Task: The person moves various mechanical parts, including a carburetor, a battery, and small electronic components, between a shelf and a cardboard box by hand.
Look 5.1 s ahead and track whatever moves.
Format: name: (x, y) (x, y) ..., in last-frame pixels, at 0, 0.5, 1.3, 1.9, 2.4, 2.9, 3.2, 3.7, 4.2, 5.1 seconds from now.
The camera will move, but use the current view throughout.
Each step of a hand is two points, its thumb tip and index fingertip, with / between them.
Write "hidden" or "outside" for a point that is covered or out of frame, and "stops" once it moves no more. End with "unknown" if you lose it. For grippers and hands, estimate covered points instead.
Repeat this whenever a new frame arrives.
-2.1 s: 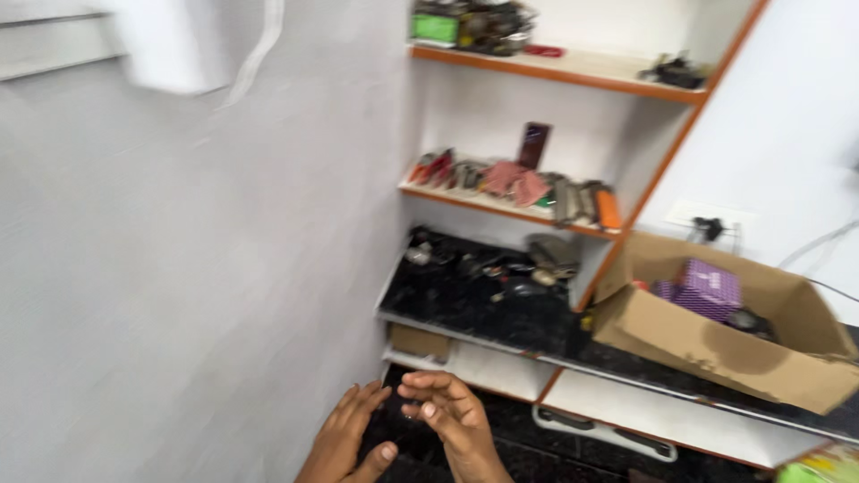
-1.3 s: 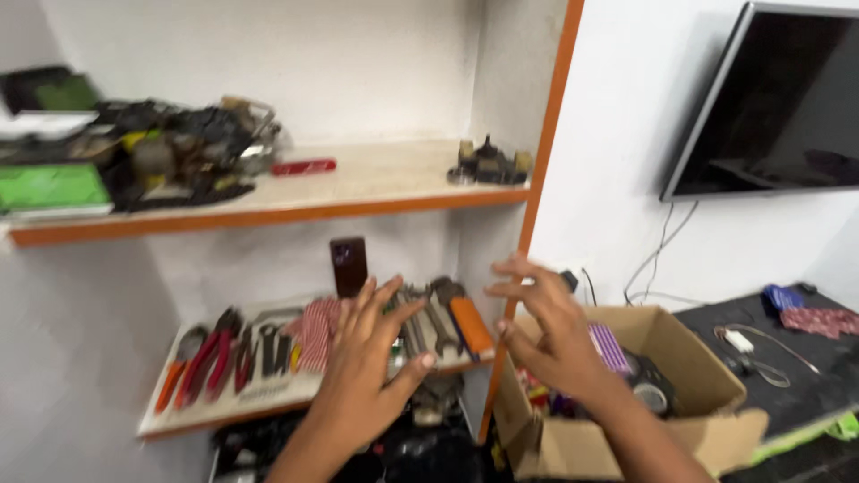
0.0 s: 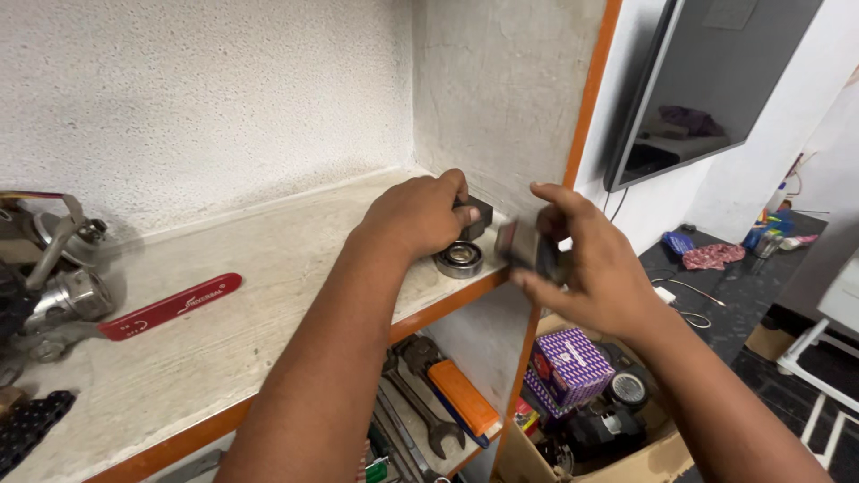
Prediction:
small black rectangular module: (529, 251) (495, 314) (612, 317) hidden hidden hidden hidden hidden hidden hidden
chunky black electrical unit: (471, 217) (469, 226) (468, 236) (490, 261) (486, 246) (553, 373) (579, 421) (551, 406) (536, 435) hidden
steel ball bearing: (459, 259) (470, 269) (602, 288) hidden hidden hidden hidden hidden hidden hidden
left hand: (476, 214)/(459, 200) (466, 216)/(453, 208) (487, 237)/(460, 215) (491, 300)/(488, 241) (487, 287)/(481, 236) (600, 392)/(600, 378) (586, 446)/(579, 406) (558, 445)/(538, 388) (552, 462)/(523, 403) (541, 436)/(539, 383)
right hand: (516, 280)/(536, 185) (494, 350)/(481, 267) (636, 307)/(586, 297) (537, 447)/(532, 426) (533, 440)/(522, 429) (604, 409)/(563, 401) (573, 423)/(553, 418) (556, 418)/(551, 403) (550, 452)/(544, 428) (525, 400)/(523, 383)

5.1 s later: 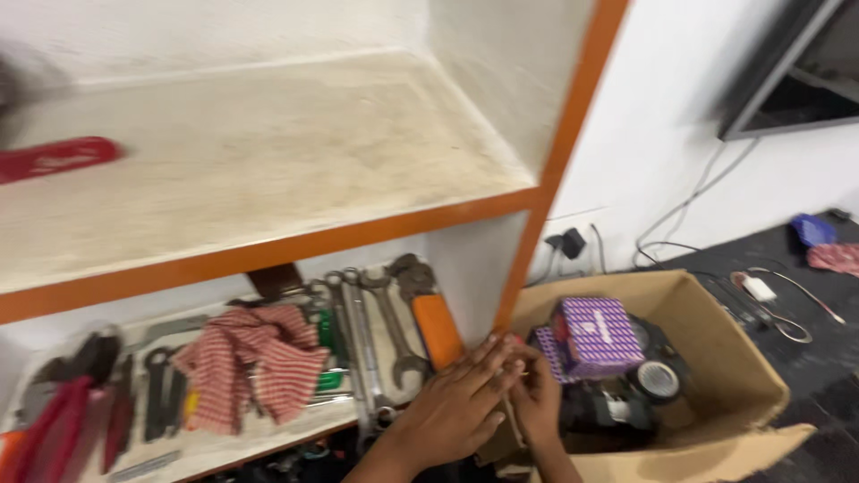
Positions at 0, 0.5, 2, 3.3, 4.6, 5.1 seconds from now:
black metal chain: hidden outside outside outside (509, 111) (716, 336)
left hand: (498, 418)/(515, 359) (110, 278)/(90, 230) outside outside outside (503, 478)/(511, 469)
right hand: (511, 367)/(515, 349) (416, 298)/(416, 298) outside outside outside (777, 259)/(776, 257)

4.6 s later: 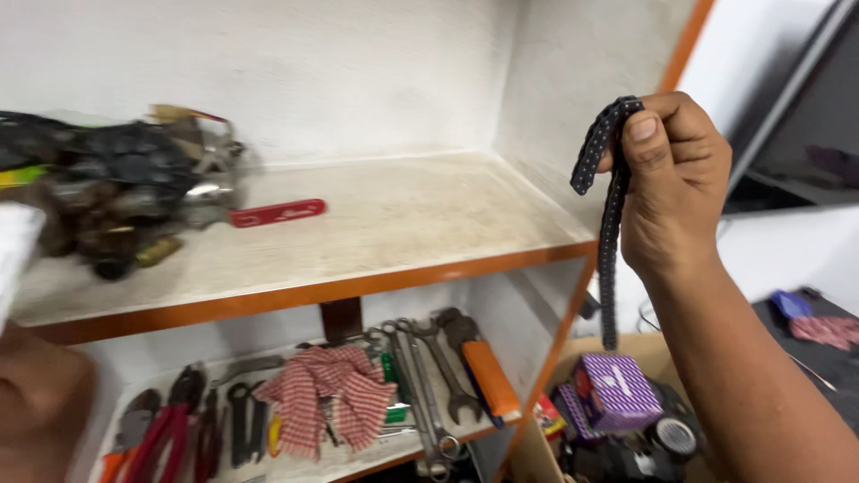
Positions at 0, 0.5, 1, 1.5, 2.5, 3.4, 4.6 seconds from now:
white metal bracket: (13, 255) (591, 405) (623, 448) (605, 439) hidden hidden hidden
black metal chain: (612, 195) (723, 341) (633, 414) hidden hidden hidden hidden
left hand: (163, 325)/(145, 301) (588, 441)/(595, 432) (615, 452)/(613, 443) (603, 441)/(599, 436) (592, 441)/(600, 434) (594, 374)/(616, 352) (115, 202)/(46, 108)
right hand: (646, 117)/(619, 140) (751, 286)/(751, 287) (652, 395)/(654, 393) (631, 441)/(630, 435) (622, 452)/(617, 446) (599, 346)/(598, 341) (217, 181)/(194, 134)

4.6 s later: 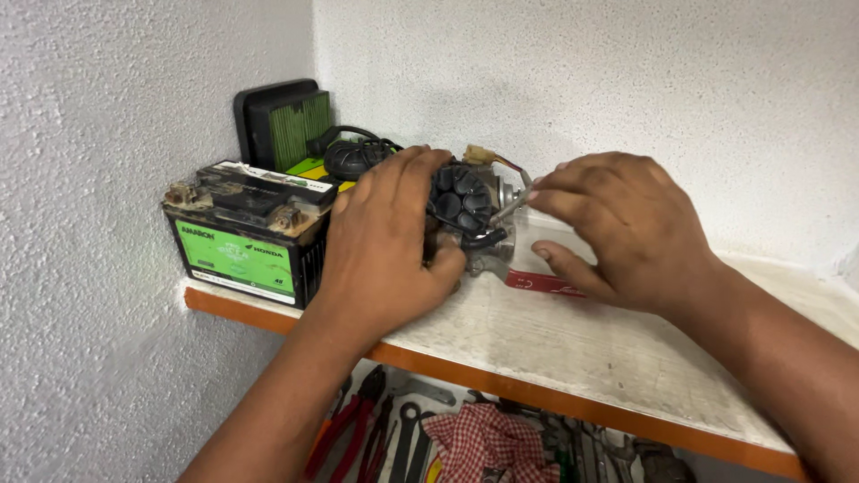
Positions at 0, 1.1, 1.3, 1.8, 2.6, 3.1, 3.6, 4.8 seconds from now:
black plastic-wrapped part: (460, 199) (460, 199) (460, 199) (460, 199) (469, 225) (464, 218) (467, 221) (457, 206)
left hand: (448, 241)/(434, 152) (460, 264)/(442, 152) (456, 266)/(442, 142) (454, 273)/(446, 142) (453, 267)/(456, 196) (448, 266)/(441, 212) (456, 265)/(436, 166) (462, 263)/(457, 150)
right hand: (533, 243)/(537, 197) (512, 252)/(499, 202) (559, 233)/(574, 194) (538, 236)/(540, 149) (510, 273)/(517, 244) (506, 282)/(490, 251) (475, 268)/(454, 184) (472, 258)/(462, 234)

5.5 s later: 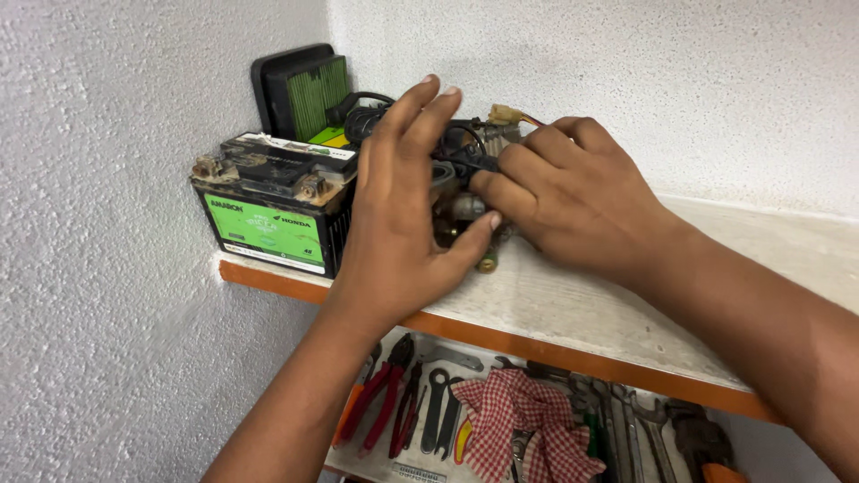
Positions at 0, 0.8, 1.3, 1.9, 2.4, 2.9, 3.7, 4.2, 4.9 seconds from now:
metal carburetor: (456, 208) (456, 219) (453, 188) (464, 150) (492, 172) (541, 256) outside outside outside
black plastic-wrapped part: (475, 164) (489, 169) (498, 190) (509, 215) stops
left hand: (489, 218)/(449, 103) (399, 210)/(416, 122) (406, 216)/(411, 112) (475, 207)/(413, 109) (491, 228)/(456, 137) (506, 303)/(501, 236) (776, 452)/(767, 346) outside outside
right hand: (504, 198)/(486, 177) (514, 222)/(535, 188) (523, 203)/(556, 177) (570, 136)/(552, 145) (513, 236)/(526, 128) (558, 302)/(602, 228) outside outside outside

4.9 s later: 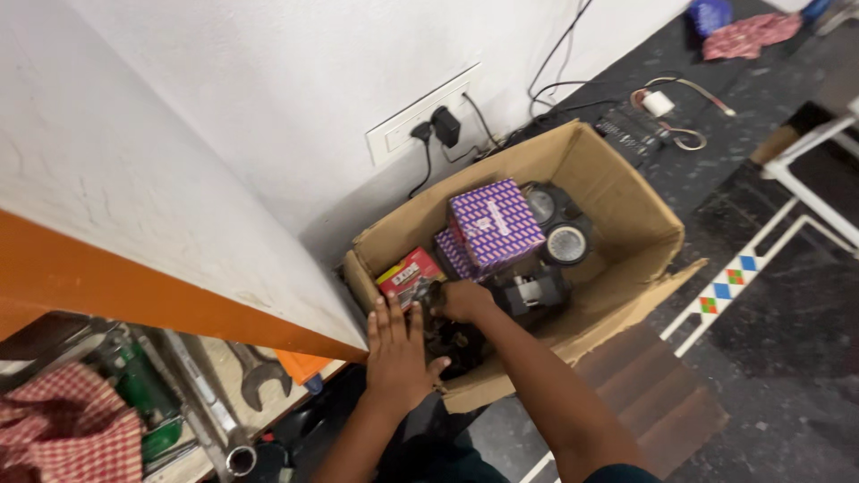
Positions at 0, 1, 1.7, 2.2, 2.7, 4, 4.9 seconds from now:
left hand: (449, 358)/(413, 301) (447, 354)/(409, 299) (408, 394)/(397, 329) unknown
right hand: (433, 316)/(446, 300) (441, 310)/(449, 291) (360, 382)/(389, 320) unknown

